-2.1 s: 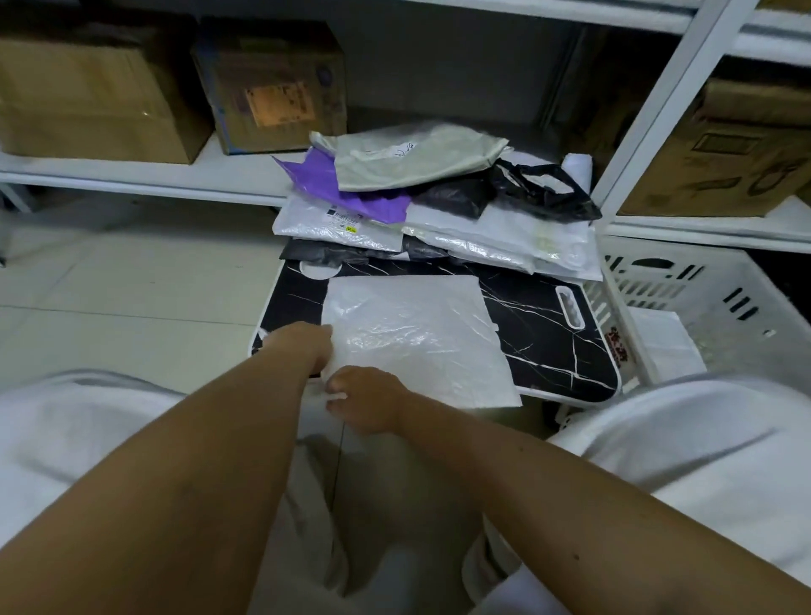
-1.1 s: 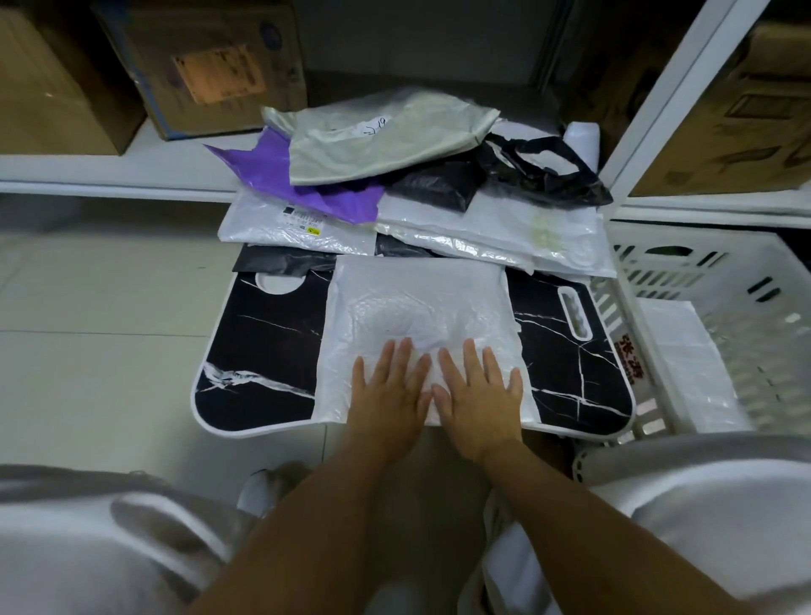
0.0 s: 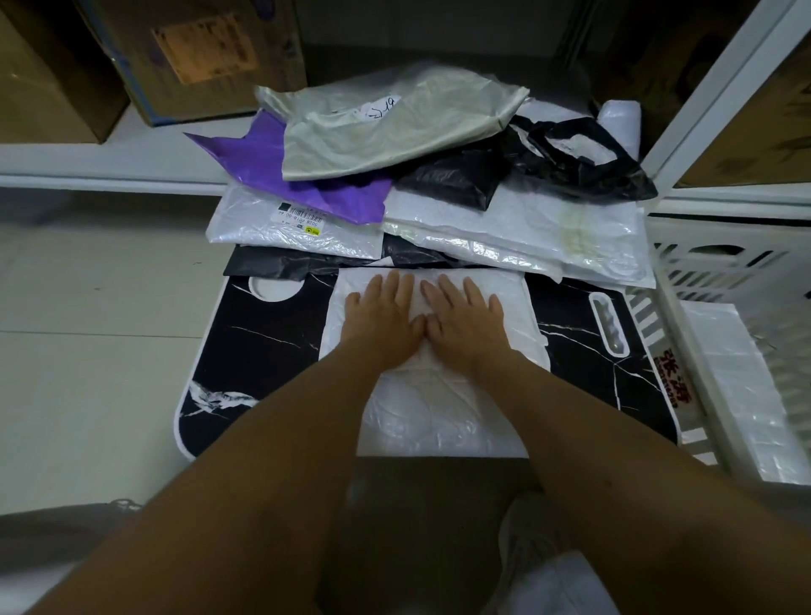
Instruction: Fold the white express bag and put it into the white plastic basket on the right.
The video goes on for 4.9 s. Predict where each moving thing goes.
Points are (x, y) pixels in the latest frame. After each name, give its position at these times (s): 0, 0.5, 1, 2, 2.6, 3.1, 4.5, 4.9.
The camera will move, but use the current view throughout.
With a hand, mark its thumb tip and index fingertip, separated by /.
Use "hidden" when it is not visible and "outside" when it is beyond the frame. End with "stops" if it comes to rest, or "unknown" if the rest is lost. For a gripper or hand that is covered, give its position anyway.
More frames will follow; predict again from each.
large white padded express bag: (433, 358) (433, 357) (436, 358) (430, 364) (438, 359) (435, 360) (436, 370) (438, 381)
left hand: (421, 309)/(406, 271) (419, 297)/(409, 268) (436, 387)/(411, 308) (373, 391)/(383, 333) (417, 348)/(408, 311) (422, 320)/(395, 291) (336, 345)/(320, 336) (327, 373)/(305, 360)
right hand: (429, 312)/(427, 278) (429, 298)/(461, 275) (425, 369)/(437, 316) (496, 370)/(491, 349) (426, 358)/(432, 316) (431, 319)/(446, 290) (530, 349)/(547, 344) (517, 386)/(555, 354)

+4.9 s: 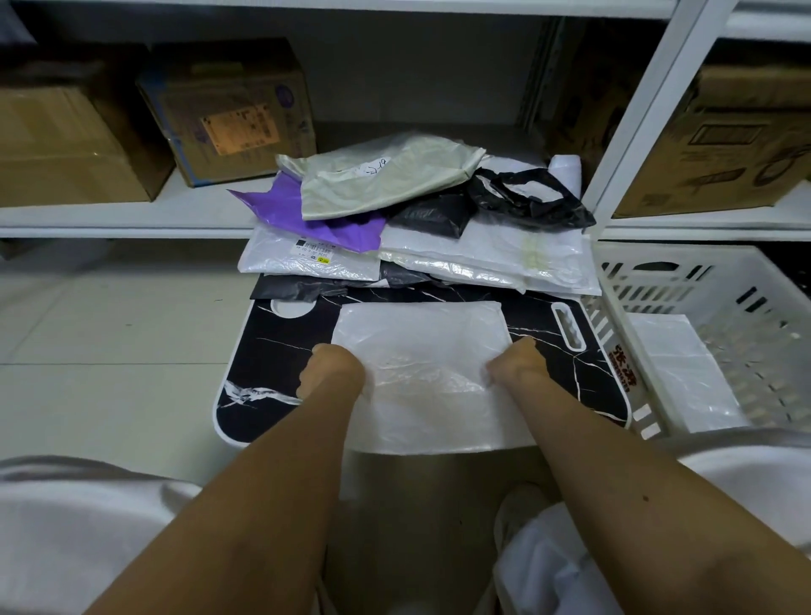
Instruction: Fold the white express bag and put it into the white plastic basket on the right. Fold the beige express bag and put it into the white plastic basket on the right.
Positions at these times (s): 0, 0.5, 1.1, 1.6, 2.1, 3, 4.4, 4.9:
large white padded express bag: (428, 374) (435, 357) (609, 298) (794, 359) (759, 437) (731, 454) hidden hidden
left hand: (337, 369)/(318, 363) (331, 330)/(317, 309) (487, 265)/(483, 252) (693, 316)/(681, 325) (697, 416)/(685, 415) (659, 394)/(662, 394) (472, 254)/(468, 248) (321, 239)/(321, 232)
right hand: (492, 375)/(523, 350) (522, 328)/(513, 322) (707, 286)/(711, 282) outside (739, 389)/(805, 419) (614, 446)/(672, 426) (543, 246)/(541, 253) (402, 218)/(394, 206)

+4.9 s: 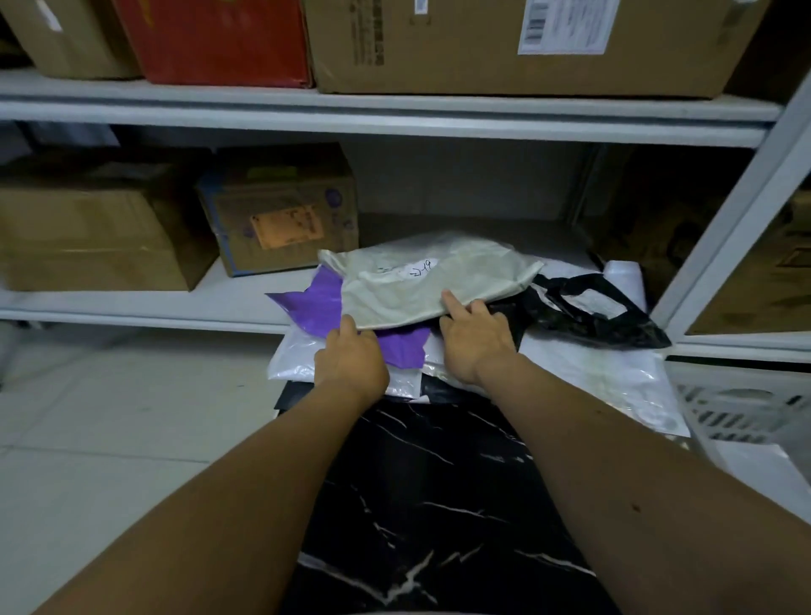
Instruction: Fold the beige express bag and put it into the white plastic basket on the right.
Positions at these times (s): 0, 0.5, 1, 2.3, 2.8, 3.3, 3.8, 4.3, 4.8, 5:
beige express bag: (428, 279) (442, 283) (424, 345) (474, 444) (458, 457) (456, 463) (455, 478) (453, 505) (457, 515) (449, 507)
left hand: (363, 357)/(362, 347) (355, 367)/(358, 356) (429, 542)/(423, 521) (454, 606)/(436, 542) (441, 572)/(412, 548) (444, 554)/(421, 517) (448, 528)/(415, 470) (454, 503)/(419, 450) (455, 478)/(429, 440) (429, 481)/(412, 439)
right hand: (454, 337)/(444, 320) (473, 373)/(452, 333) (541, 527)/(525, 495) outside/(475, 552) (461, 579)/(483, 565) (456, 546)/(485, 506) (455, 547)/(486, 483) (468, 488)/(487, 457) (468, 478)/(485, 442) (482, 478)/(485, 443)

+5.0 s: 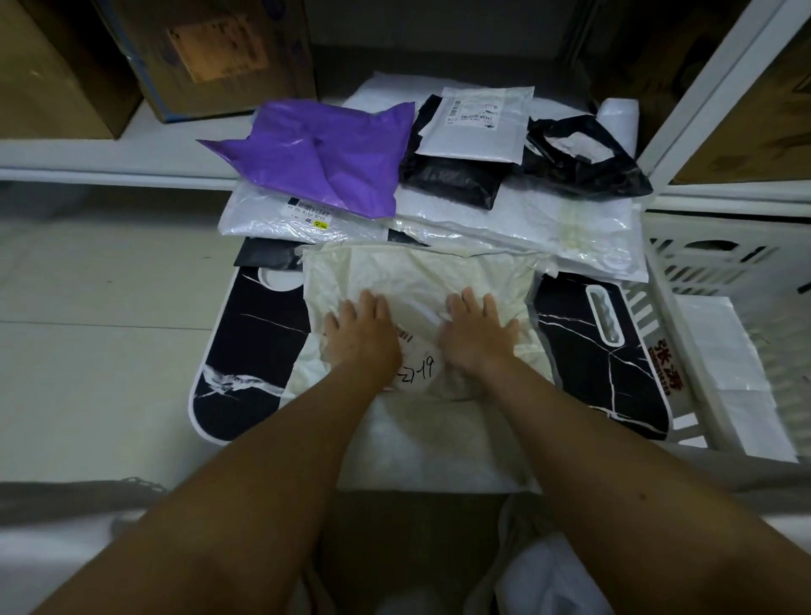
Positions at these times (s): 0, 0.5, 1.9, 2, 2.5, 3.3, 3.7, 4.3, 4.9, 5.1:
beige express bag: (421, 361) (418, 376) (413, 364) (405, 369) (404, 374) (403, 379) (405, 383) (410, 383) (402, 388) (403, 387)
left hand: (395, 326)/(378, 291) (414, 394)/(393, 343) (297, 274)/(295, 289) (292, 283)/(276, 286) (383, 379)/(378, 342) (401, 334)/(380, 294) (406, 315)/(391, 275) (355, 324)/(321, 296) (404, 448)/(368, 361) (390, 483)/(369, 365)
right hand: (446, 323)/(451, 294) (419, 387)/(432, 355) (276, 431)/(276, 428) (280, 422)/(281, 419) (378, 409)/(392, 373) (419, 340)/(437, 308) (412, 317)/(414, 285) (470, 319)/(491, 289) (416, 400)/(433, 356) (415, 402)/(435, 355)

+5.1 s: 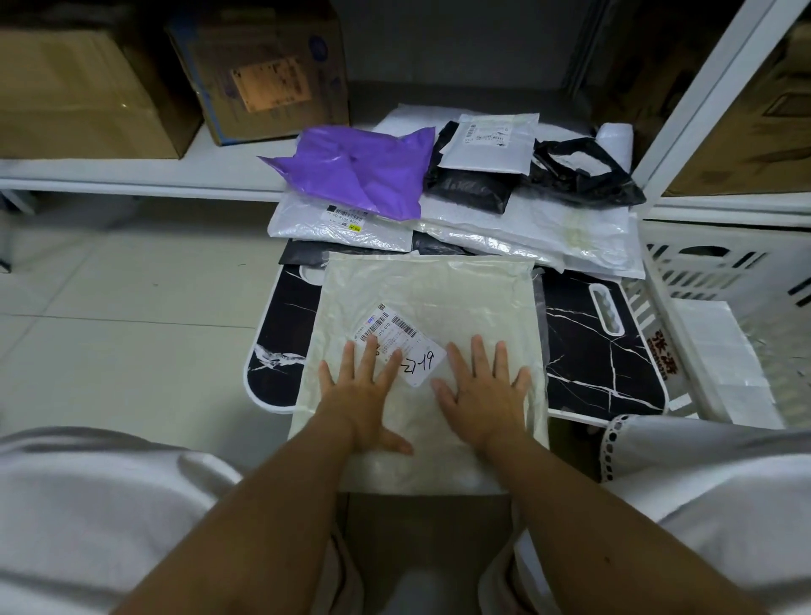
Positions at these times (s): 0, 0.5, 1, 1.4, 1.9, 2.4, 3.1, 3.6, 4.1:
beige express bag: (426, 365) (428, 367) (425, 374) (408, 365) (526, 255) (748, 289) (755, 374) (722, 378) (728, 371)
left hand: (415, 448)/(397, 345) (341, 365)/(317, 342) (322, 370)/(320, 360) (307, 348)/(303, 338) (423, 224)/(415, 214) (695, 257)/(688, 256) (718, 360)/(703, 361) (685, 364)/(673, 349) (704, 363)/(687, 348)
right hand: (437, 377)/(454, 339) (500, 371)/(505, 354) (512, 369)/(515, 357) (503, 350)/(499, 336) (649, 242)/(649, 236) outside (770, 362)/(801, 367) (705, 361)/(733, 345) (626, 375)/(664, 349)

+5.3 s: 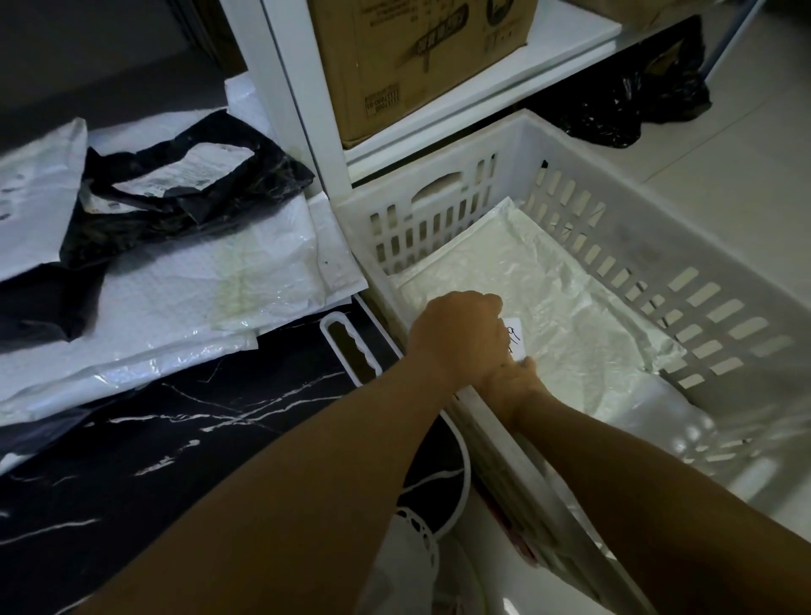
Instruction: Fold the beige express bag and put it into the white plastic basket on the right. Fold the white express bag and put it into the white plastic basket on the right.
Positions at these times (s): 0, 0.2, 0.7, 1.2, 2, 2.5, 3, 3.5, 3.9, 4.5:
small white express bag: (35, 203) (35, 203) (35, 203) (28, 209) (20, 358) (143, 516) (155, 504) (171, 497) (163, 509) (181, 504)
left hand: (500, 313)/(491, 311) (475, 311)/(470, 291) (241, 386)/(235, 347) outside outside outside outside outside outside/(49, 611) (64, 610)/(61, 553)
right hand: (476, 395)/(473, 368) (493, 364)/(485, 352) (422, 297)/(414, 305) (8, 327)/(1, 299) outside outside outside outside outside/(99, 584) (96, 575)/(93, 512)

